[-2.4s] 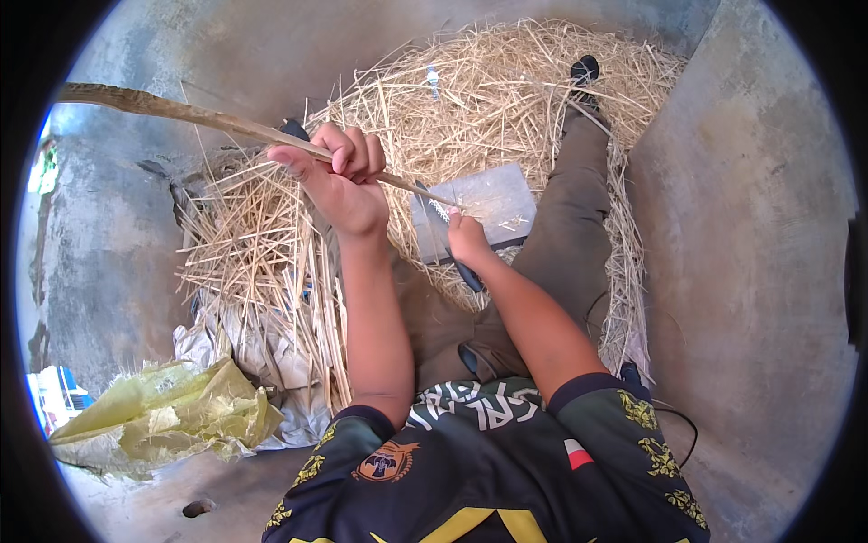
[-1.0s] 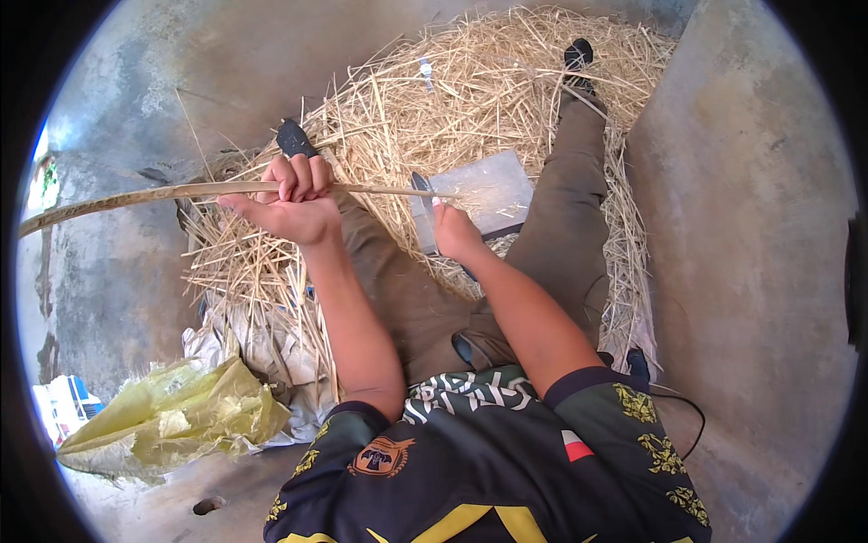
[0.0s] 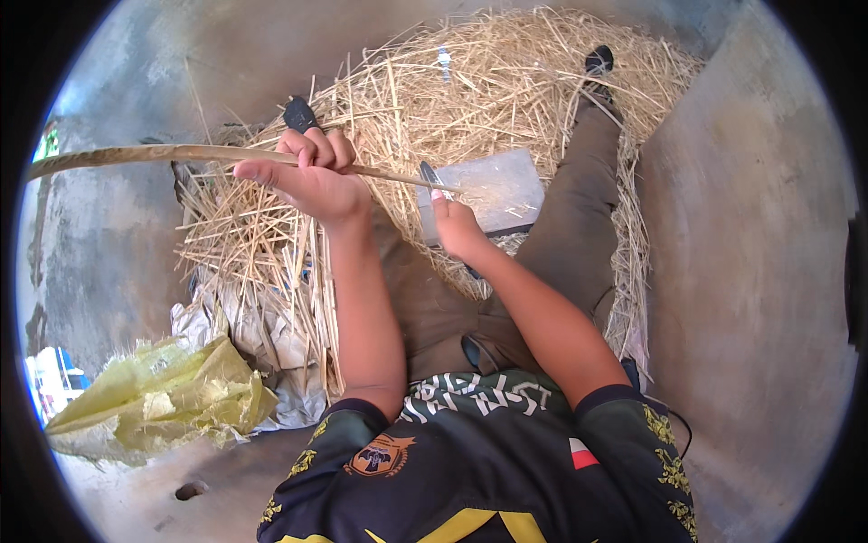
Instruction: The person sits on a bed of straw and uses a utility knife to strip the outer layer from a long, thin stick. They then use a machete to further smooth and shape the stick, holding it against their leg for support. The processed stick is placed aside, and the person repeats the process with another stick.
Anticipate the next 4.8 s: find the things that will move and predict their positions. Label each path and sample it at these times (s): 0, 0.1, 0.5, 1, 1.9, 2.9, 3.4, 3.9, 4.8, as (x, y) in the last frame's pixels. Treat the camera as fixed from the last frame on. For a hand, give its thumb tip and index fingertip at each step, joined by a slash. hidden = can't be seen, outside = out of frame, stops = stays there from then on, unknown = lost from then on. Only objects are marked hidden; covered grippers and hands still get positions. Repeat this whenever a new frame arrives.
long thin bamboo stick: (264, 156) (259, 155) (252, 147) (240, 162) (261, 164) (267, 166) (254, 188) (275, 176) (271, 170)
blue utility knife: (435, 191) (439, 192) (462, 197) (457, 196) (430, 193) (402, 187) (383, 198) (412, 182) (414, 185)
left hand: (228, 179)/(301, 167) (227, 183)/(295, 168) (237, 174)/(305, 161) (234, 175)/(291, 170) (226, 183)/(289, 173) (216, 192)/(293, 179) (204, 212)/(270, 194) (213, 197)/(293, 185) (211, 188)/(294, 175)
right hand: (437, 190)/(437, 220) (440, 193)/(440, 222) (461, 194)/(461, 218) (452, 192)/(453, 220) (430, 194)/(436, 224) (402, 191)/(405, 218) (381, 203)/(392, 221) (413, 181)/(414, 215) (411, 191)/(415, 216)

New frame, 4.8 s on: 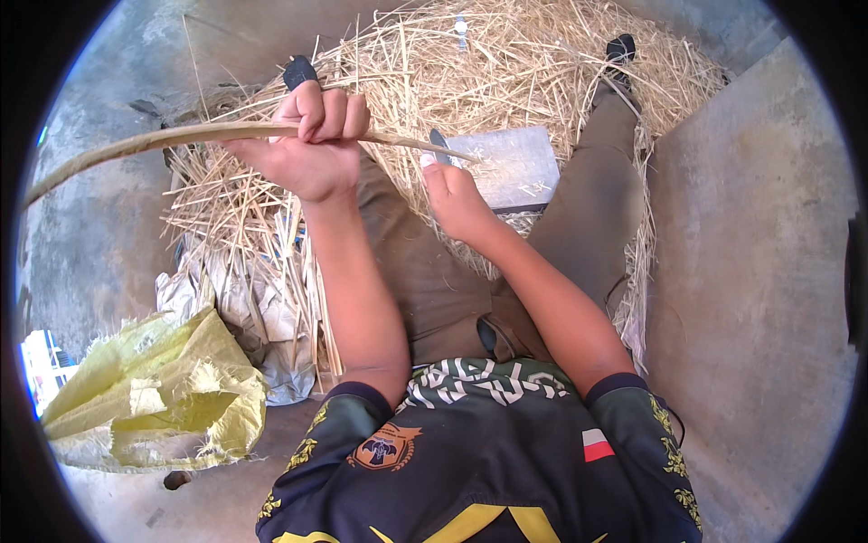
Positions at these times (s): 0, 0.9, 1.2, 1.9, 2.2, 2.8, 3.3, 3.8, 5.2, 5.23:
long thin bamboo stick: (275, 129) (263, 144) (268, 147) (281, 134) (271, 140) (265, 124) (247, 144) (251, 128) (248, 131) (248, 134)
blue utility knife: (427, 155) (442, 156) (417, 158) (423, 153) (426, 160) (445, 159) (403, 166) (411, 154) (397, 162) (395, 162)
left hand: (202, 150)/(301, 136) (210, 143)/(301, 150) (208, 153)/(298, 157) (216, 138)/(312, 149) (207, 148)/(298, 152) (221, 137)/(314, 128) (204, 168)/(280, 144) (216, 151)/(294, 132) (216, 159)/(289, 132) (215, 162)/(286, 134)
right hand: (426, 161)/(426, 187) (446, 157)/(445, 190) (418, 159)/(423, 195) (429, 154)/(426, 189) (430, 158)/(427, 192) (443, 159)/(440, 194) (407, 170)/(412, 193) (409, 159)/(414, 189) (398, 168)/(402, 190) (396, 168)/(400, 190)

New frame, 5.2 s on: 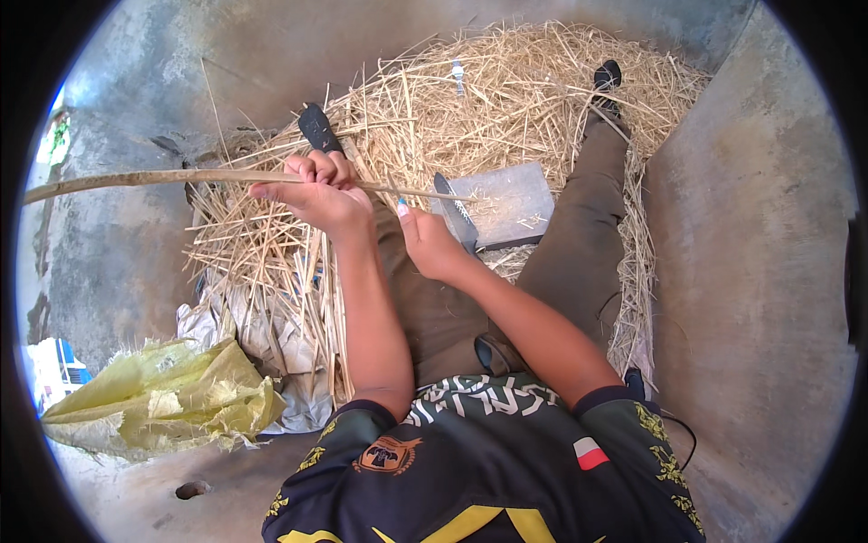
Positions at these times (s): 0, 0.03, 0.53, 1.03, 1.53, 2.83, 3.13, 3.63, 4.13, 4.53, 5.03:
long thin bamboo stick: (271, 176) (271, 179) (258, 197) (252, 192) (291, 185) (290, 189) (301, 184) (324, 178) (326, 172) (287, 189) (318, 201)
blue utility knife: (401, 204) (400, 204) (412, 200) (444, 197) (456, 203) (448, 196) (481, 198) (474, 198) (490, 204) (501, 143) (524, 148)
left hand: (245, 199)/(305, 178) (244, 200)/(303, 180) (238, 222)/(292, 196) (245, 208)/(298, 192) (296, 200)/(359, 184) (254, 206)/(325, 188) (269, 207)/(341, 190) (291, 202)/(372, 182) (289, 194)/(366, 179) (247, 200)/(314, 189) (196, 225)/(251, 236)
right hand: (402, 209)/(408, 229) (400, 209)/(406, 230) (407, 211)/(417, 229) (433, 205)/(442, 219) (454, 223)/(461, 227) (456, 212)/(458, 214) (482, 216)/(484, 215) (471, 220)/(476, 217) (486, 219)/(492, 218) (484, 154)/(490, 166) (516, 157)/(517, 176)

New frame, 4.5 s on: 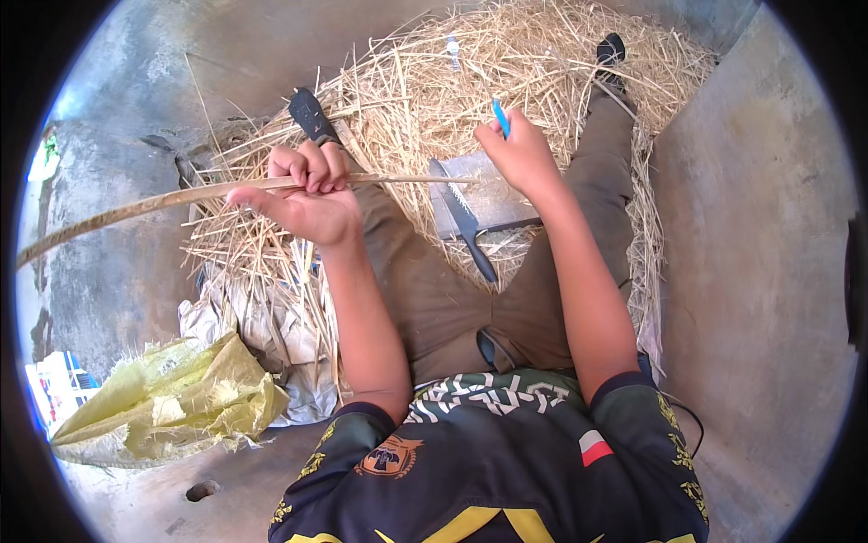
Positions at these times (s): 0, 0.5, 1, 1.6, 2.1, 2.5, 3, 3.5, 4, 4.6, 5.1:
long thin bamboo stick: (269, 183) (305, 192) (291, 208) (294, 207) (291, 211) (320, 200) (379, 218) (486, 192) (523, 176) (506, 169) (497, 140)
blue utility knife: (502, 119) (526, 125) (563, 143) (562, 152) (565, 136) (551, 141) (597, 142) (609, 108) (579, 157) (544, 151) (522, 157)
left hand: (226, 200)/(299, 180) (174, 232)/(233, 237) (153, 260)/(206, 266) (153, 252)/(204, 266) (158, 247)/(209, 262) (169, 248)/(238, 258) (327, 202)/(376, 195) (489, 200)/(463, 161) (509, 203)/(508, 201) (489, 209)/(490, 221) (481, 192)/(482, 206)
right hand: (483, 132)/(490, 144) (518, 134)/(520, 155) (535, 120)/(536, 131) (553, 117)/(542, 127) (543, 126)/(539, 140) (537, 135)/(543, 144) (599, 104)/(585, 108) (601, 78)/(586, 91) (572, 159)/(582, 164) (543, 161)/(552, 164) (538, 151)/(542, 156)

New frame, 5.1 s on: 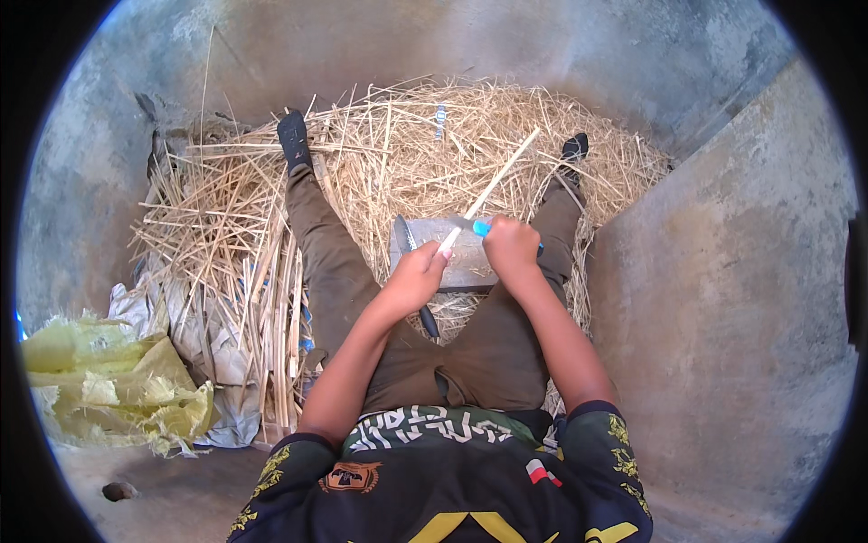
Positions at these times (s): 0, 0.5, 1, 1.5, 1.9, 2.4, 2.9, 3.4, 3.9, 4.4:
long thin bamboo stick: (471, 212) (484, 203) (479, 198) (509, 216) (496, 187) (512, 208) (513, 187) (506, 197) (514, 201) (511, 210)
blue utility knife: (483, 229) (581, 140) (494, 231) (552, 185) (499, 216) (633, 148) (523, 216) (661, 135) (559, 166) (588, 156)
left hand: (448, 253)/(444, 265) (459, 247)/(450, 252) (456, 245)/(449, 246) (476, 259)/(469, 264) (461, 249)/(452, 258) (471, 268)/(462, 277) (469, 252)/(460, 269) (464, 259)/(452, 273) (475, 264)/(463, 272) (470, 265)/(462, 273)
right hand: (498, 227)/(500, 232) (587, 150)/(588, 155) (506, 231)/(508, 232) (560, 192)/(564, 200) (511, 211)/(513, 216) (623, 156)/(628, 165) (531, 198)/(536, 210) (645, 143)/(648, 153) (574, 169)/(576, 169) (585, 162)/(595, 170)

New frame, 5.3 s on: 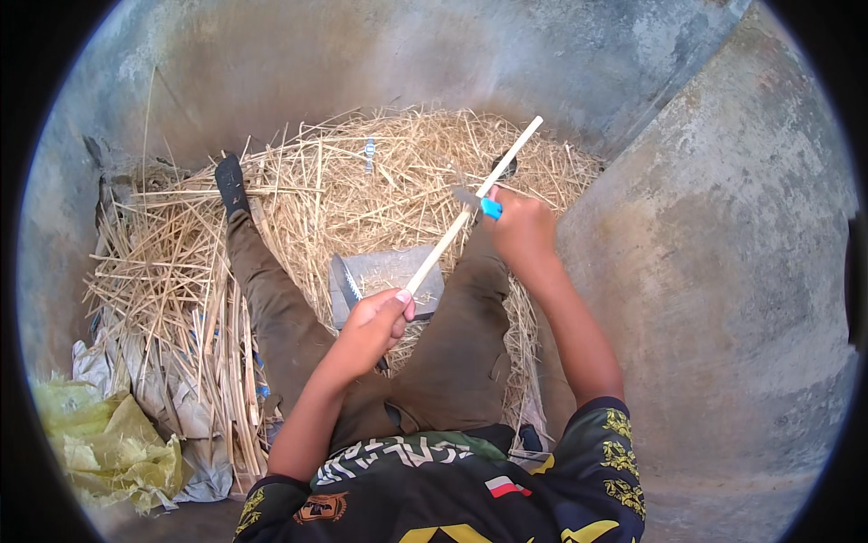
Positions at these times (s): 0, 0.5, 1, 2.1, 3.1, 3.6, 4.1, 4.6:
long thin bamboo stick: (454, 228) (432, 212) (433, 215) (445, 221) (447, 245) (445, 232) (441, 229) (434, 219)
blue utility knife: (491, 208) (505, 130) (474, 211) (532, 176) (539, 181) (449, 258) (569, 173) (428, 257)
left hand: (403, 294)/(408, 315) (391, 284)/(387, 311) (395, 280)/(399, 304) (409, 286)/(405, 304) (412, 300)/(404, 311) (407, 288)/(405, 309) (411, 287)/(409, 308) (405, 283)/(395, 288)
right hand: (495, 199)/(500, 207) (520, 142)/(521, 146) (480, 204)/(488, 215) (526, 175)/(535, 182) (520, 187)/(525, 197) (458, 246)/(461, 252) (554, 183)/(558, 191) (442, 252)/(446, 255)

